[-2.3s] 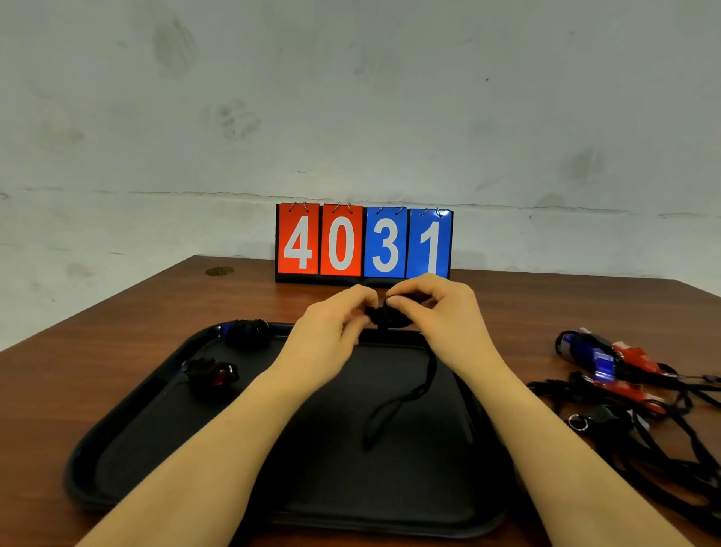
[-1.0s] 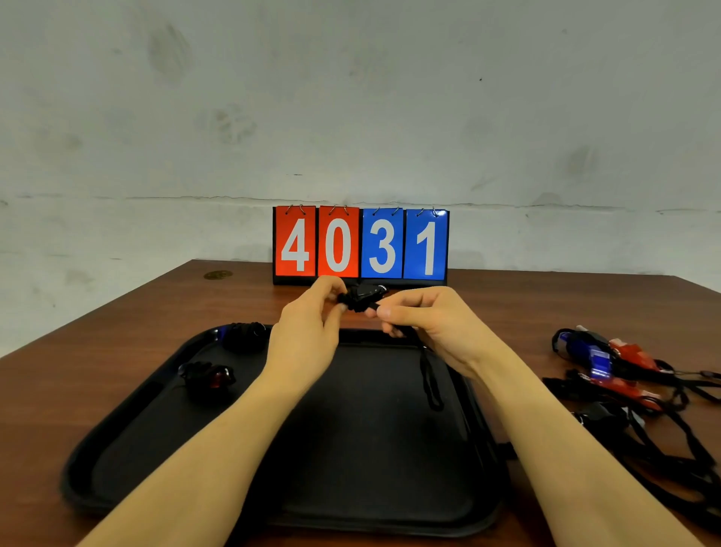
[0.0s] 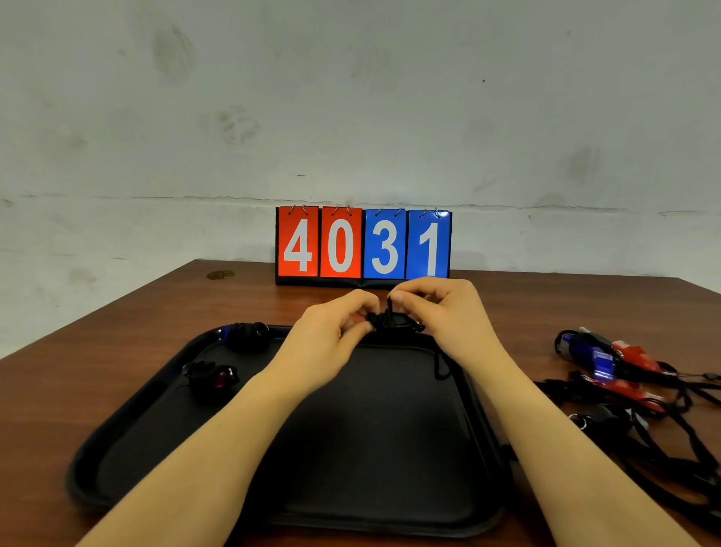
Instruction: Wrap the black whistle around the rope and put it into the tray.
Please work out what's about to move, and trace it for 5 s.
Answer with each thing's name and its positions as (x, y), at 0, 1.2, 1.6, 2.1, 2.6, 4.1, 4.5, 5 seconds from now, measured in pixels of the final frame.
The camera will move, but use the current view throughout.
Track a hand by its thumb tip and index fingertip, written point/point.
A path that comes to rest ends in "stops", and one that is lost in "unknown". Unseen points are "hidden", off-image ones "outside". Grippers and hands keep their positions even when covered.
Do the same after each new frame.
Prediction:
black whistle with lanyard: (393, 321) (360, 304) (374, 309) (383, 313) (392, 302) (373, 305) (368, 301) (364, 310)
left hand: (370, 324)/(384, 306) (345, 306)/(350, 294) (357, 311)/(365, 296) (357, 311)/(373, 299) (369, 307)/(377, 296) (380, 319)/(377, 289) (377, 318)/(371, 271) (373, 321)/(379, 277)
right hand: (395, 292)/(388, 290) (381, 306)/(373, 303) (389, 295)/(383, 286) (394, 296)/(388, 289) (403, 291)/(395, 288) (389, 300)/(389, 299) (389, 301)/(386, 286) (393, 297)/(383, 286)

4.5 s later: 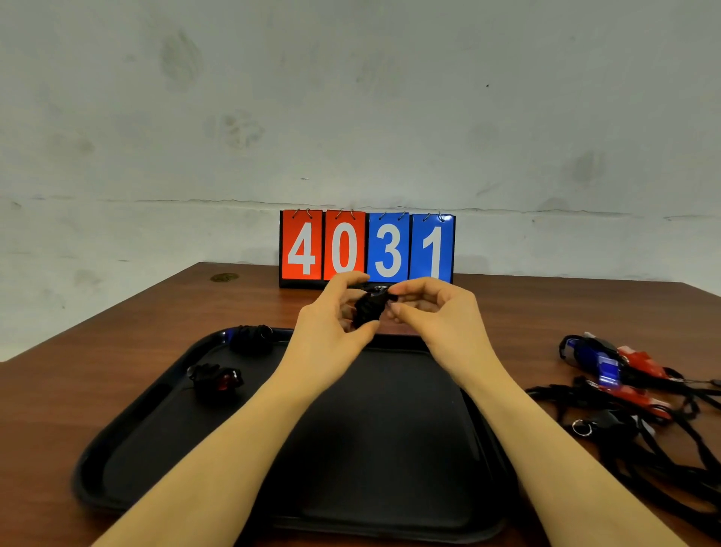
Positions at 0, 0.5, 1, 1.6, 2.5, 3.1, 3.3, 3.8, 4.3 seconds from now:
black whistle with lanyard: (372, 305) (368, 314) (367, 308) (353, 309) (369, 317) (373, 323) (378, 325) (371, 318) (364, 317)
left hand: (381, 321)/(375, 275) (377, 325)/(383, 281) (376, 303)/(382, 292) (375, 302)/(377, 298) (384, 320)/(384, 299) (387, 327)/(388, 302) (389, 330)/(392, 306) (385, 320)/(383, 295) (378, 326)/(369, 292)
right hand: (393, 305)/(390, 290) (397, 301)/(387, 290) (388, 307)/(380, 297) (378, 316)/(378, 303) (384, 315)/(382, 308) (387, 322)/(382, 317) (387, 331)/(387, 324) (385, 316)/(386, 309) (380, 319)/(369, 299)

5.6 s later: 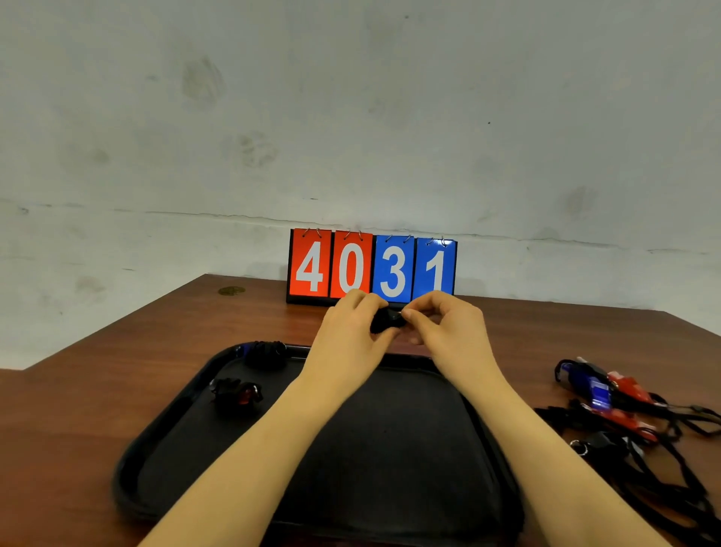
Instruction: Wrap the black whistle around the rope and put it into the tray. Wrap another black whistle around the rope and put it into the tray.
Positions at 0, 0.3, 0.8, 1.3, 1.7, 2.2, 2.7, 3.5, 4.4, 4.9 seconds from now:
black whistle with lanyard: (388, 319) (368, 329) (241, 410) (202, 450) (202, 444) (190, 449) stops
black whistle with lanyard: (605, 444) (605, 444) (605, 444) (605, 444) (605, 444) (605, 444) (590, 432) (569, 415) (461, 338) (406, 308)
left hand: (398, 325)/(390, 299) (369, 336)/(370, 299) (245, 427)/(249, 385) (193, 458)/(201, 426) (195, 456)/(204, 416) (317, 413)/(324, 400) (519, 424)/(523, 424) (543, 414)/(537, 410) (467, 346)/(461, 308) (390, 301)/(401, 293)
right hand: (406, 309)/(403, 310) (382, 317)/(384, 317) (267, 405)/(264, 417) (225, 440)/(220, 452) (218, 439)/(218, 444) (372, 418)/(361, 428) (569, 415)/(539, 407) (587, 432)/(566, 417) (490, 312)/(485, 314) (426, 289)/(421, 296)

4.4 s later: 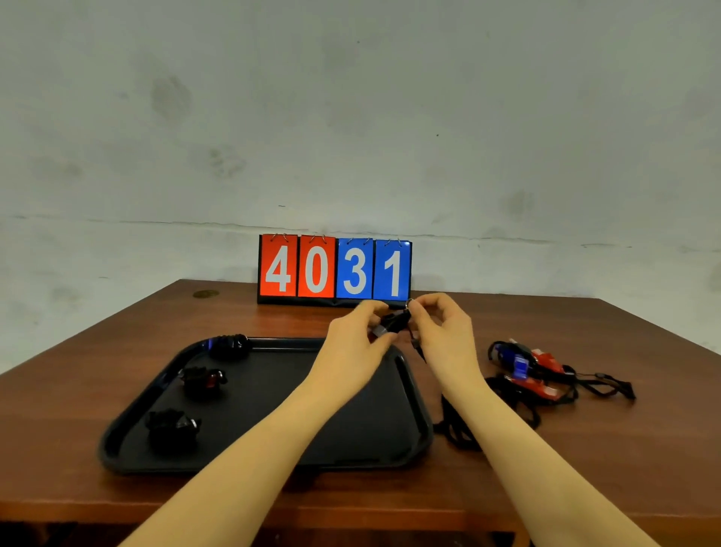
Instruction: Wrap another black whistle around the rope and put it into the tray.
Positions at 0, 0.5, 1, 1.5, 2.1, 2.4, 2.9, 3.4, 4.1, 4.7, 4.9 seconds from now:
black whistle with lanyard: (392, 323) (350, 300) (341, 303) (316, 300) (340, 300) (335, 304) (340, 325) (358, 341) (331, 295) (331, 309) (341, 318)
left hand: (395, 328)/(391, 298) (339, 296)/(347, 289) (327, 306)/(330, 298) (304, 299)/(305, 289) (324, 315)/(330, 303) (322, 313)/(324, 305) (333, 327)/(342, 311) (343, 340)/(347, 328) (319, 306)/(318, 295) (325, 315)/(326, 300) (330, 319)/(337, 305)
right hand: (414, 301)/(411, 303) (369, 284)/(366, 290) (363, 287)/(358, 291) (381, 294)/(370, 290) (363, 307)/(362, 306) (329, 330)/(323, 323) (341, 316)/(334, 311) (349, 313)/(347, 308) (335, 324)/(330, 329) (342, 306)/(339, 300) (347, 310)/(348, 298)

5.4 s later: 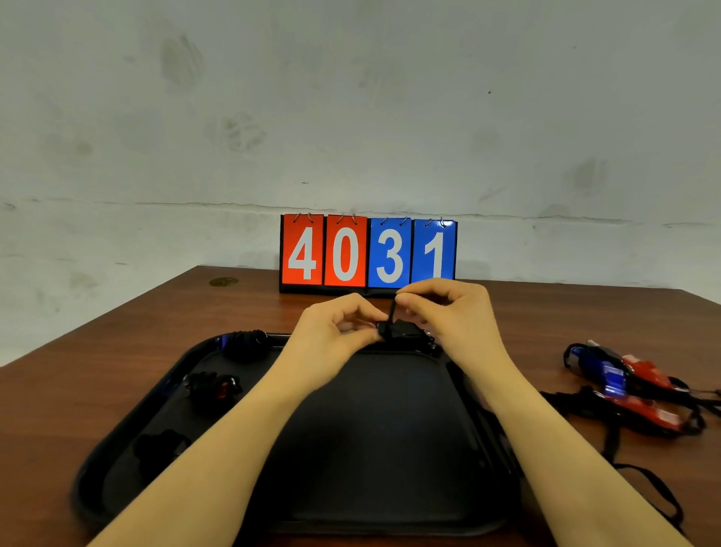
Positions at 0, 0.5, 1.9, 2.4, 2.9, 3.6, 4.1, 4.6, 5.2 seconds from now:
black whistle with lanyard: (402, 333) (377, 289) (393, 333) (384, 297) (369, 302) (383, 320) (395, 331) (381, 302) (361, 312)
left hand: (381, 330)/(391, 314) (360, 307)/(358, 289) (372, 329)/(386, 318) (363, 306)/(366, 291) (349, 306)/(356, 294) (366, 319)/(374, 305) (373, 331)/(386, 320) (365, 314)/(365, 297) (343, 313)/(350, 301)
right hand: (402, 293)/(399, 291) (389, 312)/(383, 314) (397, 304)/(392, 297) (383, 318)/(373, 321) (375, 318)/(361, 321) (391, 301)/(385, 292) (398, 304)/(392, 298) (388, 311)/(380, 326) (383, 320)/(371, 313)

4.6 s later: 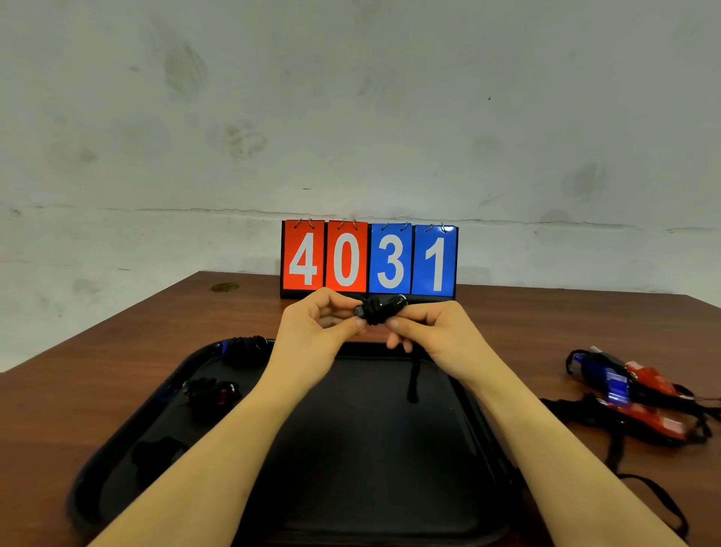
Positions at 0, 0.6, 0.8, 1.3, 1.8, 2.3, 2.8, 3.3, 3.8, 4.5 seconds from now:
black whistle with lanyard: (381, 308) (360, 318) (364, 325) (380, 331) (390, 316) (378, 307) (376, 316) (370, 319) (370, 316) (368, 310)
left hand: (364, 320)/(364, 303) (343, 319)/(350, 307) (348, 325)/(356, 311) (360, 330)/(368, 319) (366, 323)/(371, 310) (364, 318)/(361, 306) (380, 323)/(372, 286) (381, 328)/(377, 291) (378, 325)/(378, 298) (368, 312)/(379, 283)
right hand: (387, 318)/(379, 332) (383, 327)/(371, 319) (385, 322)/(375, 314) (391, 316)/(385, 306) (403, 308)/(390, 300) (389, 309)/(382, 303) (387, 317)/(379, 307) (384, 319)/(381, 309) (387, 308)/(386, 308) (395, 301)/(388, 301)

